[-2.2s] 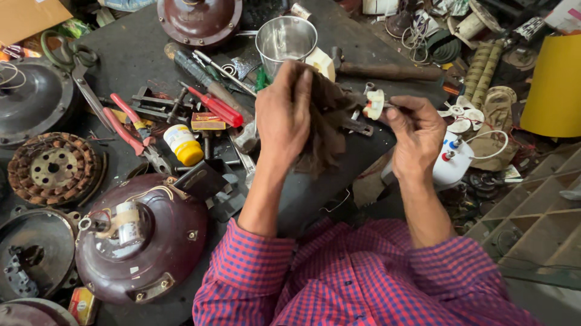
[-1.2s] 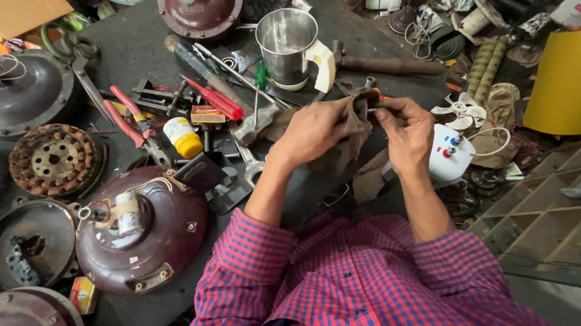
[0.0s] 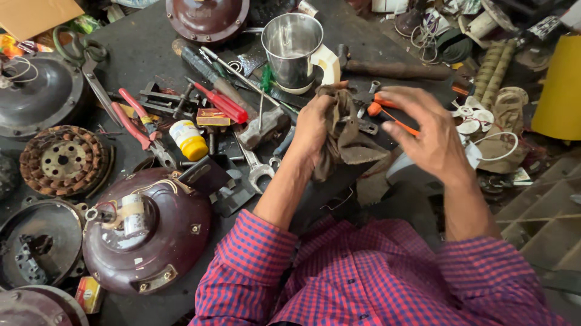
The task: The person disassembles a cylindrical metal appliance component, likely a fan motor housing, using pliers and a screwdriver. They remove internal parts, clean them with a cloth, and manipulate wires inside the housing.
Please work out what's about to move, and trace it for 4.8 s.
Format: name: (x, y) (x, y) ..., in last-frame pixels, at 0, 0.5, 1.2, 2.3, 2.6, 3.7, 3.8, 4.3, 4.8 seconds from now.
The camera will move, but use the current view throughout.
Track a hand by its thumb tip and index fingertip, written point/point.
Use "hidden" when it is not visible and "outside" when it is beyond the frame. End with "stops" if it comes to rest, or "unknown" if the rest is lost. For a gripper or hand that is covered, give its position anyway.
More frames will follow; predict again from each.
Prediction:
brown cleaning cloth: (345, 134) (339, 139) (340, 151) (337, 143) (337, 144) (344, 160) (342, 162) (341, 173) (341, 177)
orange-handled pliers: (385, 110) (385, 110) (385, 110) (385, 110) (385, 110) (422, 113) (408, 124) (390, 119) (388, 123)
small metal shaft: hidden (343, 115) (342, 118) (342, 117) (341, 120) (343, 129) (343, 131) hidden hidden
left hand: (330, 98)/(346, 84) (325, 92)/(347, 90) (324, 96)/(347, 91) (329, 94)/(346, 84) (327, 81)/(350, 79) (341, 87)/(369, 97) (342, 88)/(371, 100) (349, 93)/(374, 111) (353, 95)/(379, 115)
right hand: (382, 127)/(382, 96) (357, 131)/(359, 121) (346, 128)/(342, 107) (330, 143)/(341, 107) (330, 143)/(340, 108) (434, 149)/(421, 128) (434, 142)/(418, 125) (426, 116)/(408, 112) (409, 112)/(406, 102)

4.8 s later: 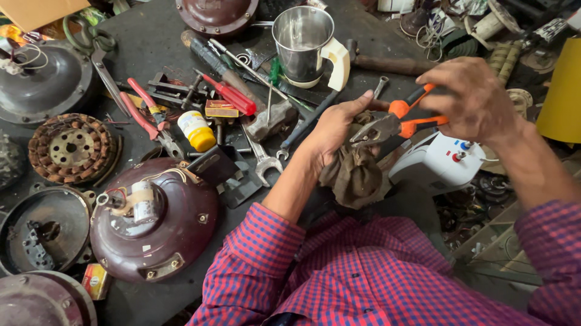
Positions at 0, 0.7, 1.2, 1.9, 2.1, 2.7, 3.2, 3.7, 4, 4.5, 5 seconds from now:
brown cleaning cloth: (354, 172) (356, 171) (340, 137) (335, 129) (334, 131) (340, 138) (341, 134) (343, 134) (343, 133) (342, 131) (337, 126)
orange-handled pliers: (403, 119) (395, 110) (369, 108) (381, 88) stops
small metal shaft: hidden hidden hidden (323, 96) (328, 100) (334, 102) (340, 105) (340, 106) (340, 106) (338, 104) (370, 69)
left hand: (368, 90)/(393, 111) (343, 74)/(383, 99) (283, 69)/(315, 53) (272, 69)/(306, 54) (276, 73)/(308, 56) (293, 69)/(315, 52) (293, 69)/(316, 52) (297, 68)/(317, 52) (296, 69)/(318, 54) (297, 68)/(319, 55) (292, 69)/(320, 56)
right hand: (423, 108)/(420, 99) (410, 99)/(404, 76) (387, 131)/(386, 93) (383, 108)/(399, 89) (348, 108)/(355, 84) (329, 110)/(345, 95) (334, 112)/(348, 94) (332, 110)/(348, 95) (336, 113)/(346, 95) (338, 98)/(351, 96) (377, 79)/(369, 70)

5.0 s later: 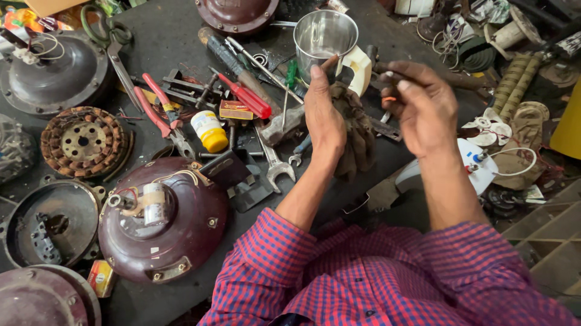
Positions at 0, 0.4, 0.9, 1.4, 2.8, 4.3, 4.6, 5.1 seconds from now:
brown cleaning cloth: (352, 131) (356, 141) (341, 133) (323, 139) stops
left hand: (311, 70)/(340, 58) (318, 70)/(342, 59) (320, 66)/(321, 47) (304, 74)/(300, 50) (303, 64)/(294, 57) (300, 56)/(281, 50) (324, 76)/(290, 22) (319, 73)/(289, 42)
right hand: (399, 86)/(391, 75) (361, 121)/(360, 103) (394, 78)/(392, 72) (388, 64)/(391, 58) (346, 47)/(345, 33) (365, 62)/(359, 53) (373, 49)/(370, 36) (341, 90)/(349, 61)

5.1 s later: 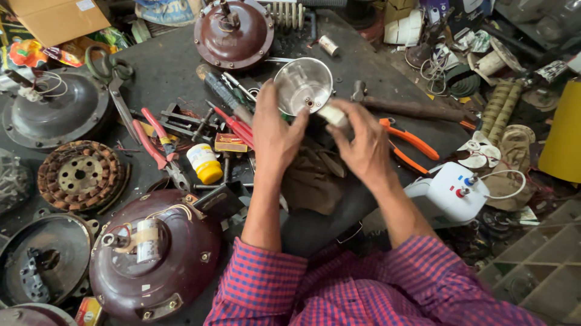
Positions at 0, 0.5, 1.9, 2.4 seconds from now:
steel mixer jar with cream handle: (303, 89) (288, 98) (260, 86) (262, 87)
left hand: (306, 109)/(276, 80) (262, 103)/(252, 69) (247, 109)/(218, 76) (248, 105)/(220, 72)
right hand: (327, 126)/(334, 99) (323, 129)/(331, 107) (333, 70)/(335, 63) (349, 43)/(349, 31)

